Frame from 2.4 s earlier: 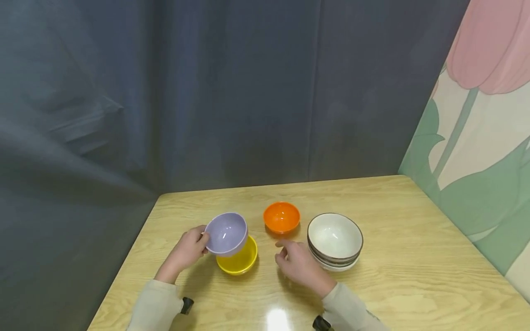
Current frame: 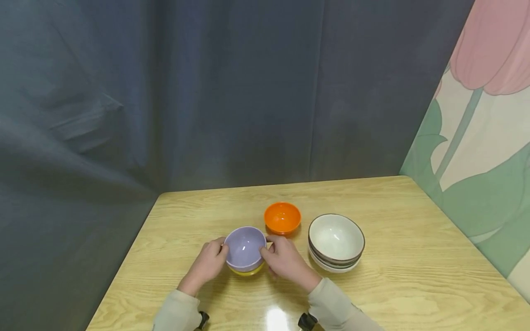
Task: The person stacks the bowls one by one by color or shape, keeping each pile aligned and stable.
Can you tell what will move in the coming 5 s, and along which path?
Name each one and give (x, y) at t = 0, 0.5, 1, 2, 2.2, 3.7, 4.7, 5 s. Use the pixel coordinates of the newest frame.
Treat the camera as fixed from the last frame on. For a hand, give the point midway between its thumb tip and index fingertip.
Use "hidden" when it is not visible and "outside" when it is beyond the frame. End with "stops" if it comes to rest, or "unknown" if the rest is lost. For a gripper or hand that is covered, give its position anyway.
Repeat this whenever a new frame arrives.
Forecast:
orange bowl: (282, 219) (282, 219) (282, 219) (282, 219) (282, 219) (282, 219) (269, 221) (269, 222)
right hand: (268, 243) (267, 245) (267, 247) (266, 250) (266, 249) (268, 247) (282, 234) (288, 222)

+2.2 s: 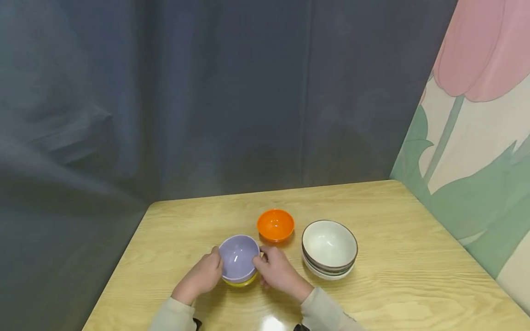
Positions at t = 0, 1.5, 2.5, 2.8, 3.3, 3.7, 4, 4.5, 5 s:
orange bowl: (276, 225) (276, 225) (261, 229) (262, 230) (262, 226) (261, 214) (256, 215) (254, 223) (250, 235)
right hand: (260, 258) (261, 256) (275, 242) (281, 230) (282, 227) (284, 215) (280, 214) (279, 216) (276, 225)

